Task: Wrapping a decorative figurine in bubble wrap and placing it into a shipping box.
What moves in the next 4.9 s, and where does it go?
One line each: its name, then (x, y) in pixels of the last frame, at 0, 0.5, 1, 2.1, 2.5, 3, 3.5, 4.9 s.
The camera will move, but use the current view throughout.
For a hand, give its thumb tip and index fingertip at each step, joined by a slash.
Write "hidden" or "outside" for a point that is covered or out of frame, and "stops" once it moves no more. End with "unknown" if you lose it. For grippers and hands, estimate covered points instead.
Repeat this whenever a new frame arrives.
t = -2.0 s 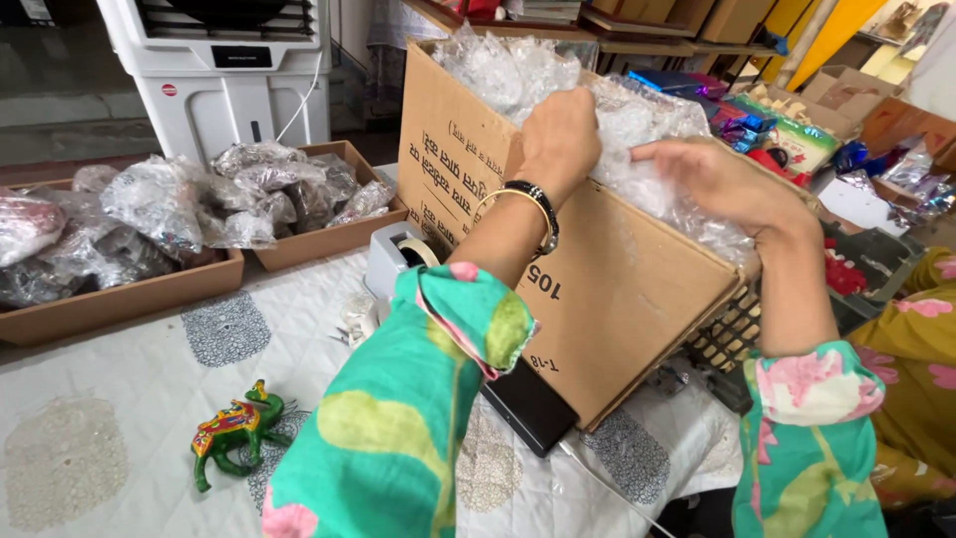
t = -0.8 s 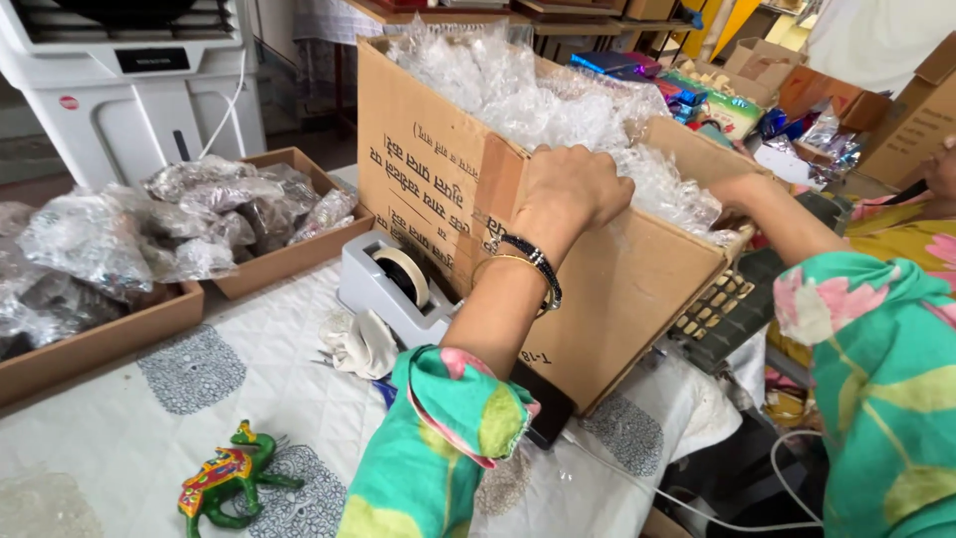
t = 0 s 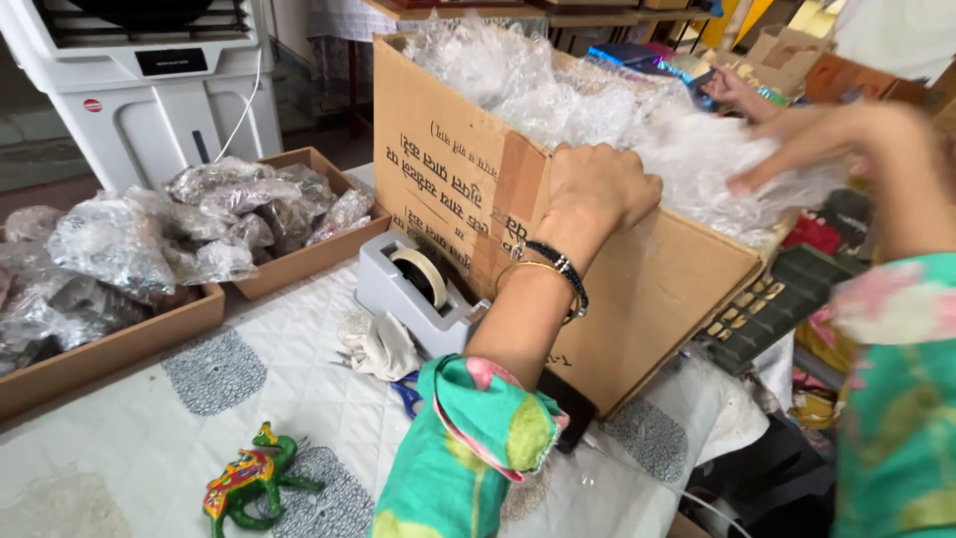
clear bubble wrap sheet: (732, 157) (647, 100) (636, 123) (548, 79) (613, 82) (579, 83) (334, 73) (131, 437)
shiny orange foil piece: hidden hidden hidden (552, 70) (625, 134) (632, 146) (582, 153) hidden
left hand: (648, 176)/(623, 182) (643, 183)/(616, 185) (606, 163)/(640, 75) (483, 46)/(464, 35) (542, 96)/(503, 66) (488, 65)/(487, 49) (153, 36)/(136, 24) (58, 412)/(73, 386)
right hand: (752, 185)/(762, 144) (675, 140)/(694, 84) (629, 184)/(642, 98) (622, 181)/(657, 92) (644, 138)/(642, 91) (641, 173)/(642, 136) (632, 186)/(611, 175) (175, 484)/(135, 356)

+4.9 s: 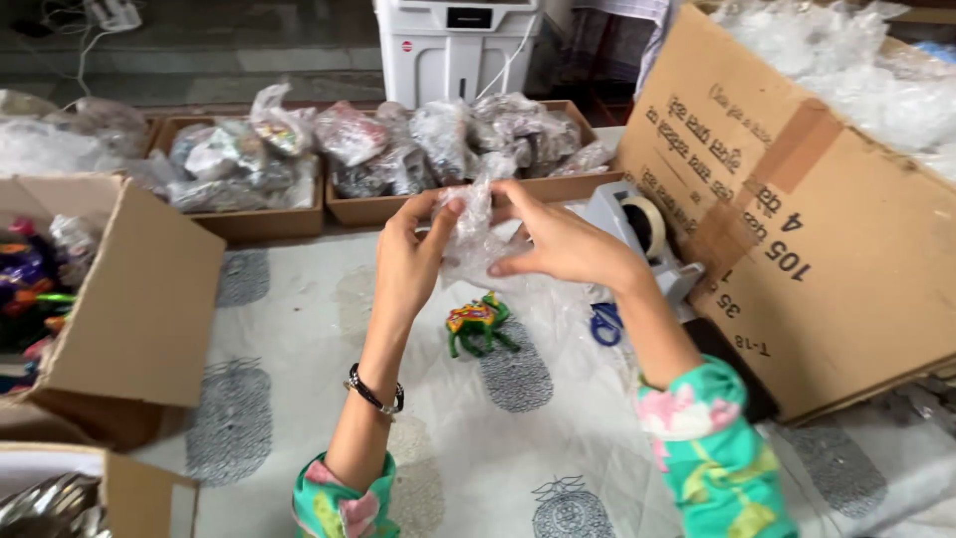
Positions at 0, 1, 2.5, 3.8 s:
clear bubble wrap sheet: (475, 239) (473, 272) (439, 265) (464, 287)
left hand: (455, 203)/(453, 197) (459, 233)/(439, 214) (429, 239)/(399, 200) (412, 217)/(388, 180)
right hand: (492, 277)/(490, 190) (465, 233)/(462, 208) outside (513, 210)/(514, 175)

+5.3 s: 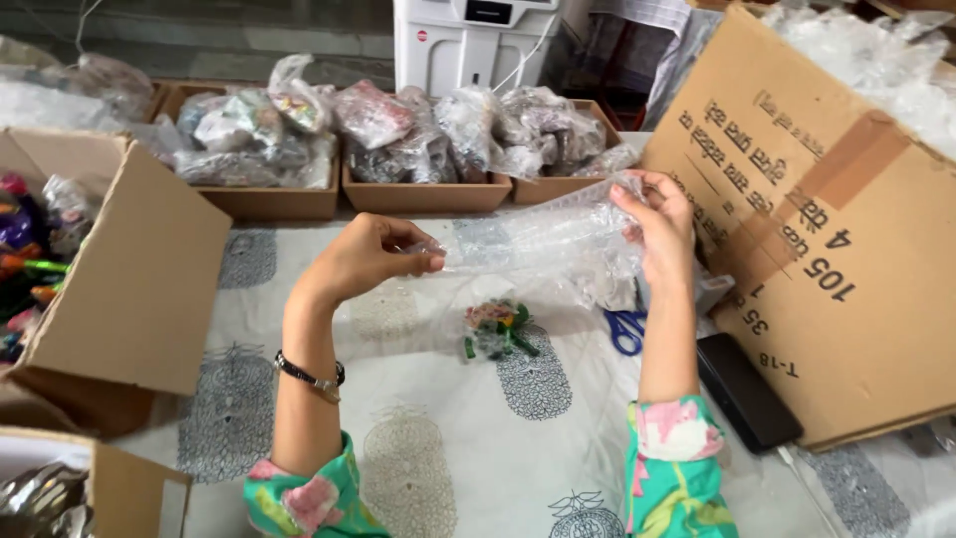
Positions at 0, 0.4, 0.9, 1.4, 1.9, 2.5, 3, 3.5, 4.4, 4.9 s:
clear bubble wrap sheet: (515, 269) (508, 242) (500, 265) (475, 261) (516, 252) (522, 240) (515, 261) (652, 245) (674, 244) (585, 252)
left hand: (438, 260)/(432, 252) (395, 215)/(394, 212) (387, 200)/(390, 197) (469, 234)/(465, 180) (491, 229)/(472, 171) (470, 195)/(464, 207) (456, 189)/(456, 194) (540, 246)/(535, 228) (651, 317)/(621, 298) (548, 232)/(536, 232)
right hand: (617, 189)/(630, 173) (622, 199)/(631, 187) (612, 207)/(623, 195) (485, 205)/(482, 192) (509, 190)/(511, 186) (598, 158)/(608, 155) (582, 168)/(584, 169) (663, 155)/(661, 155) (648, 175)/(647, 171) (664, 167)/(657, 167)

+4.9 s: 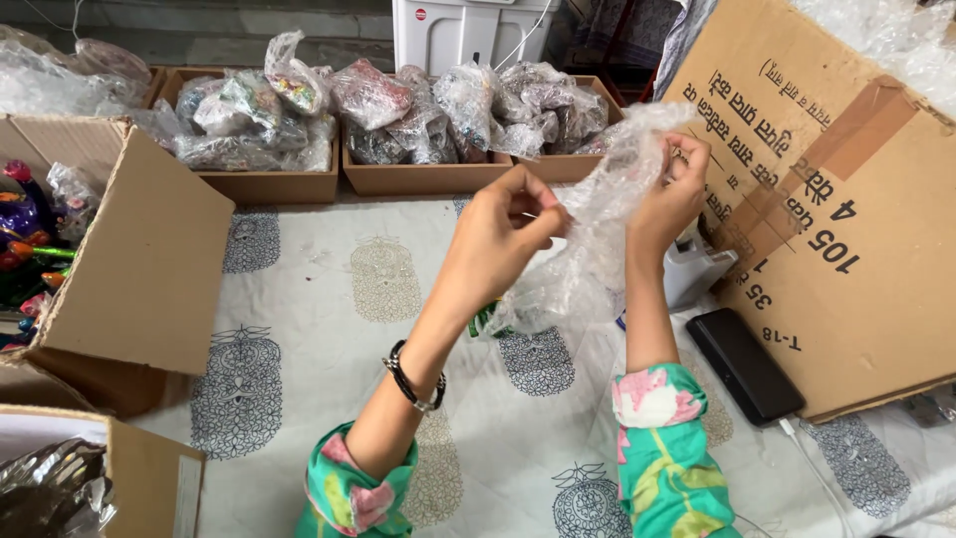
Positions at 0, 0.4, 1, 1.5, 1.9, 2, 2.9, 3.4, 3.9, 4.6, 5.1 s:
clear bubble wrap sheet: (597, 232) (569, 238) (518, 273) (499, 298) (473, 304) (445, 281) (414, 199) (515, 284) (448, 297) (428, 287) (465, 296)
green painted camel figurine: (485, 314) (485, 314) (485, 314) (485, 314) (485, 314) (485, 314) (485, 314) (485, 314) (485, 314) (526, 268) (469, 239)
left hand: (562, 211)/(549, 211) (514, 201)/(503, 201) (413, 226)/(402, 219) (508, 195)/(484, 159) (451, 173)/(451, 156) (402, 147)/(407, 141) (407, 235)/(404, 217) (486, 312)/(484, 272) (409, 336)/(419, 256) (399, 336)/(400, 251) (468, 348)/(430, 258)
right hand: (677, 144)/(669, 145) (666, 149)/(672, 146) (611, 153)/(613, 156) (524, 171)/(521, 169) (484, 204)/(478, 171) (484, 239)/(470, 202) (450, 144)/(445, 133) (566, 249)/(559, 210) (535, 290)/(513, 254) (549, 298)/(537, 262) (500, 265)/(504, 229)

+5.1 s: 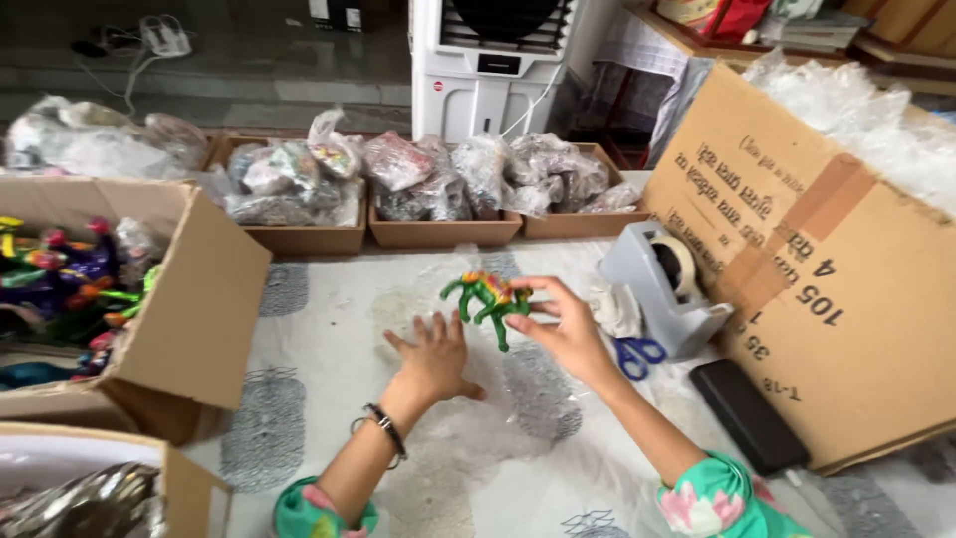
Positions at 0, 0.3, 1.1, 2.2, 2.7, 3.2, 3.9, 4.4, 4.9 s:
clear bubble wrap sheet: (478, 351) (478, 351) (501, 337) (530, 364) (515, 338) stops
green painted camel figurine: (487, 297) (490, 328) (488, 361) (488, 361) (488, 361) (488, 361) (492, 365) stops
left hand: (482, 398)/(446, 310) (472, 399)/(445, 319) (518, 356)/(491, 286) (547, 458)/(532, 358) (534, 306)/(530, 275) (534, 306)/(521, 260) (508, 431)/(518, 379) (484, 473)/(485, 456) (574, 444)/(550, 426)
right hand: (514, 319)/(518, 285) (513, 342)/(513, 314) (564, 350)/(574, 345) (593, 374)/(586, 351) (550, 421)/(539, 354) (555, 432)/(545, 354) (579, 395)/(570, 345) (575, 404)/(568, 345) (575, 403)/(569, 346)

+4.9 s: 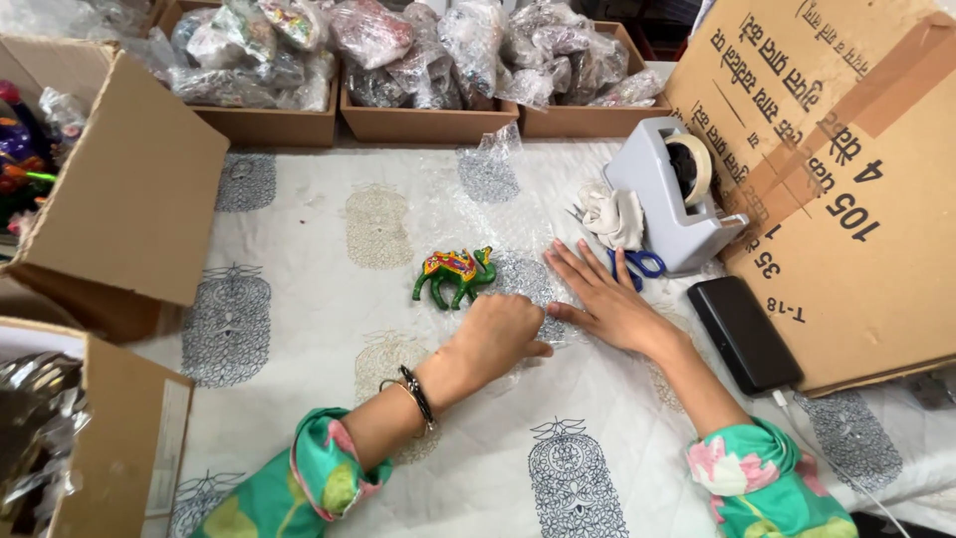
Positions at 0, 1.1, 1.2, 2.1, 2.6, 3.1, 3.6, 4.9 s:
blue-handled scissors: (633, 262) (633, 262) (633, 262) (633, 262) (633, 262) (633, 262) (633, 262) (639, 289)
left hand: (544, 353)/(521, 334) (533, 327)/(537, 324) (531, 320)/(544, 313) (543, 372)/(557, 319) (543, 369)/(554, 320) (544, 374)/(555, 319) (543, 372)/(560, 313) (613, 309)/(628, 291)
right hand: (551, 313)/(551, 254) (556, 303)/(549, 254) (567, 289)/(555, 247) (571, 365)/(555, 352) (572, 364)/(560, 351) (570, 369)/(580, 352) (570, 362)/(571, 338) (646, 316)/(653, 310)

